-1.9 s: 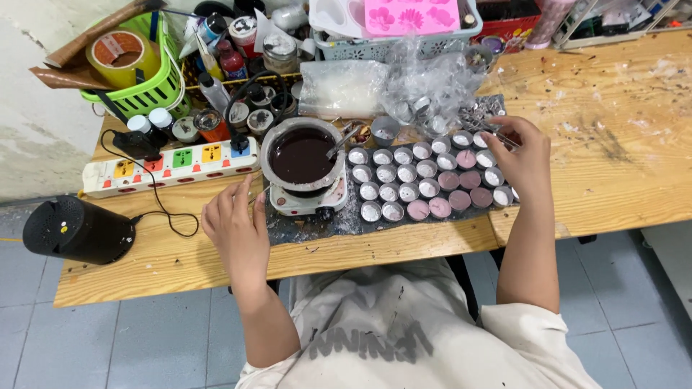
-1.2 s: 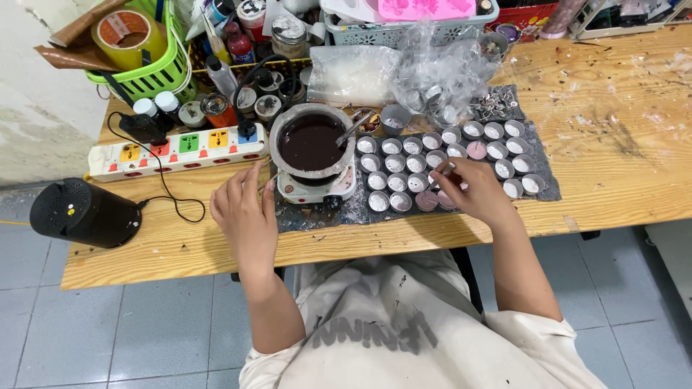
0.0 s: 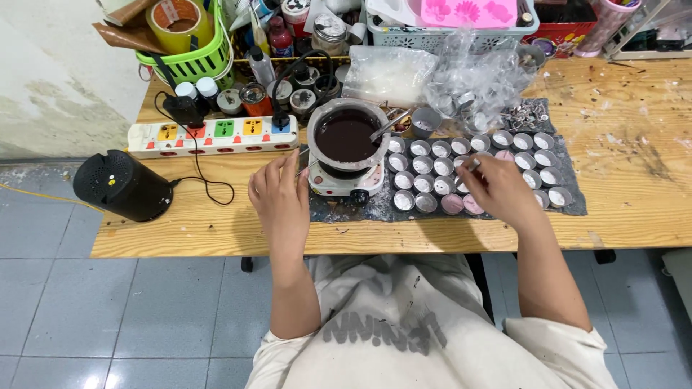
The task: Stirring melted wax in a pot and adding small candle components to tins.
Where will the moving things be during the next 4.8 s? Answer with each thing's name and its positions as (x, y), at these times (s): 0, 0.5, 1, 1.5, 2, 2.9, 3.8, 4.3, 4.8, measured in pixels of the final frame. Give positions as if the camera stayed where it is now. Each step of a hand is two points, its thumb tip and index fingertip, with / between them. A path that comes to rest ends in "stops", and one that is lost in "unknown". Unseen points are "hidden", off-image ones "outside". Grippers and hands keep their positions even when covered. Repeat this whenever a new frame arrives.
metal tweezers: (467, 171) (477, 184) (482, 170) (393, 147) (404, 151) (400, 142) (398, 137) (385, 130) (410, 129)
pink tealight candle: (452, 203) (452, 203) (453, 192) (363, 151) (370, 148) (371, 147) (370, 147) (365, 149) hidden
right hand: (458, 170)/(467, 174) (469, 182)/(475, 182) (469, 172)/(472, 175) (386, 140)/(390, 138) (398, 152)/(401, 146) (397, 145)/(397, 138) (399, 144)/(394, 136) (392, 139)/(390, 131) (422, 134)/(409, 127)

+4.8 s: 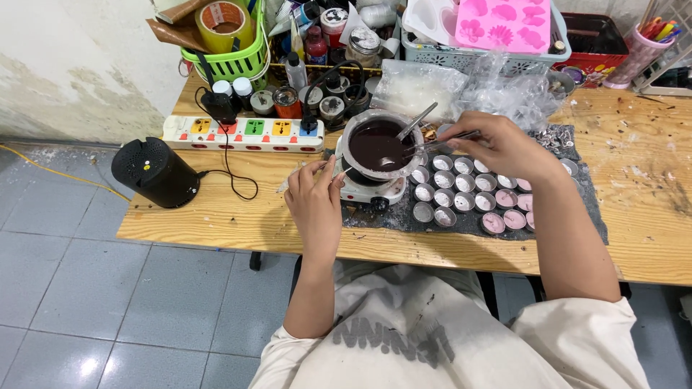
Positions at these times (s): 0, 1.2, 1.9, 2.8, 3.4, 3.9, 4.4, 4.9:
metal tweezers: (441, 140) (424, 103) (428, 106) (402, 110) (412, 114) (414, 117) (418, 119) (418, 124)
left hand: (343, 179)/(334, 160) (363, 192)/(365, 175) (365, 170)/(369, 193) (375, 173)/(384, 197) (380, 174)/(391, 197) (383, 174)/(395, 197) (384, 174)/(399, 196) (384, 178)/(395, 184)
right hand: (453, 147)/(440, 139) (439, 104)/(435, 99) (440, 96)/(436, 97) (417, 100)/(421, 98) (428, 104)/(431, 105) (434, 107)/(433, 110) (426, 118)/(428, 108) (431, 133)/(424, 126)

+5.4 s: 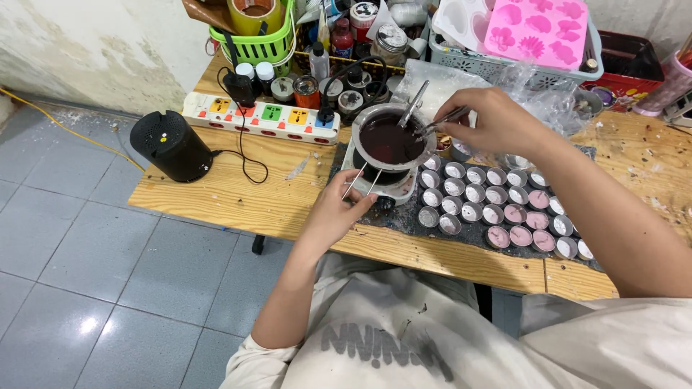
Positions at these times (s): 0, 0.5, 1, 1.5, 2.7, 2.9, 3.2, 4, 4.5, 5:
metal tweezers: (440, 121) (443, 119) (523, 120) (588, 192) (527, 147) (454, 147) (448, 158) (471, 160) (505, 196) (466, 204)
pink tealight candle: (538, 199) (538, 199) (538, 199) (538, 199) (453, 141) (407, 140) (408, 152) hidden hidden hidden
left hand: (375, 199)/(357, 172) (362, 192)/(352, 167) (361, 179)/(347, 160) (346, 176)/(338, 154) (353, 179)/(337, 158) (356, 177)/(339, 161) (355, 177)/(342, 159) (354, 177)/(342, 157) (352, 176)/(340, 155) (347, 178)/(342, 156)
right hand: (443, 129)/(439, 119) (441, 127)/(441, 120) (532, 125)/(527, 118) (587, 179)/(600, 185) (532, 137)/(538, 140) (454, 139)/(460, 137) (447, 160)/(456, 156) (477, 168)/(480, 160) (498, 187)/(506, 194) (464, 191)/(474, 196)

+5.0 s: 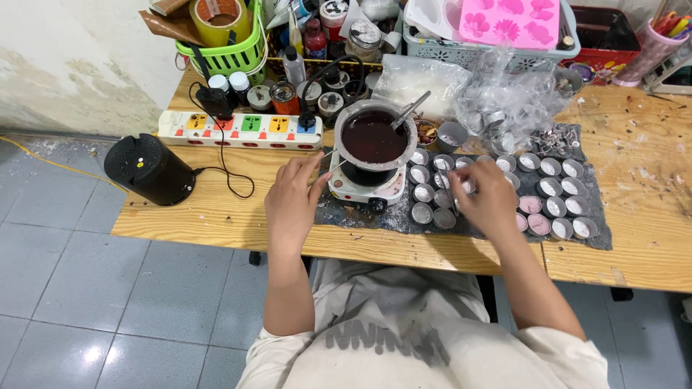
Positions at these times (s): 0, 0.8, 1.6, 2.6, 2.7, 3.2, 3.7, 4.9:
metal spoon: (409, 110) (391, 119) (392, 136) (393, 138) (390, 136) (388, 128) (393, 134) (401, 124)
right hand: (449, 176)/(459, 180) (399, 117)/(399, 116) (398, 122)/(392, 129) (393, 128)/(391, 124) (393, 132)/(384, 130) (398, 126)/(397, 122) (404, 128)/(401, 129) (416, 95)/(408, 111)

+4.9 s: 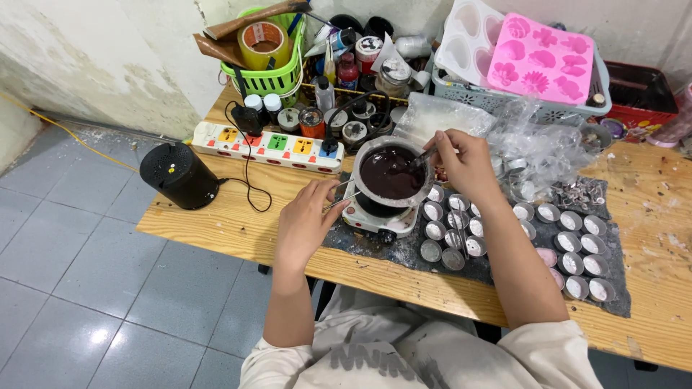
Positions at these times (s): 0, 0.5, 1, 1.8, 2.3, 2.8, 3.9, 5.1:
metal spoon: (419, 159) (416, 157) (426, 159) (420, 153) (418, 154) (427, 142) (419, 158) (416, 173)
right hand: (437, 134)/(428, 147) (448, 129)/(437, 139) (440, 131)/(431, 147) (437, 137)/(432, 145) (461, 118)/(445, 133) (465, 121)/(456, 135) (467, 119)/(450, 134) (451, 156)/(443, 165)

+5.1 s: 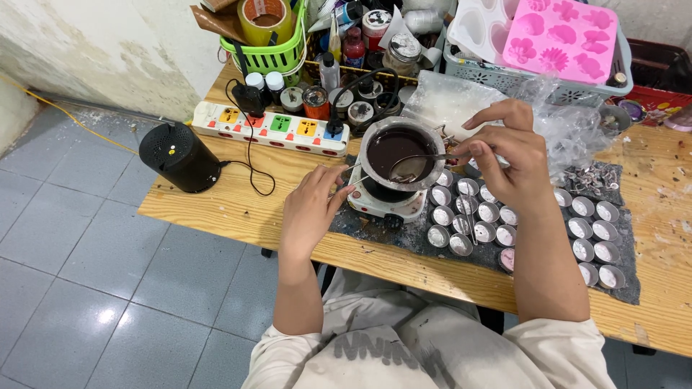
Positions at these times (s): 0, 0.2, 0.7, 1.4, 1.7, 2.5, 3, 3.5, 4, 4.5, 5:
metal spoon: (427, 159) (427, 160) (427, 165) (426, 164) (425, 164) (433, 159) (556, 138) (641, 165) (647, 160) (642, 151) (436, 148)
left hand: (351, 190)/(343, 168) (350, 188)/(344, 165) (342, 183)/(339, 160) (347, 177)/(342, 156) stops
right hand: (466, 140)/(457, 150) (463, 145)/(457, 152) (461, 151)/(454, 161) (462, 150)/(455, 158) (461, 150)/(455, 157) (476, 123)/(459, 138) (671, 133)/(632, 138) (684, 172)/(662, 175) (682, 175)/(662, 171) outside/(674, 189) (448, 143)/(446, 144)

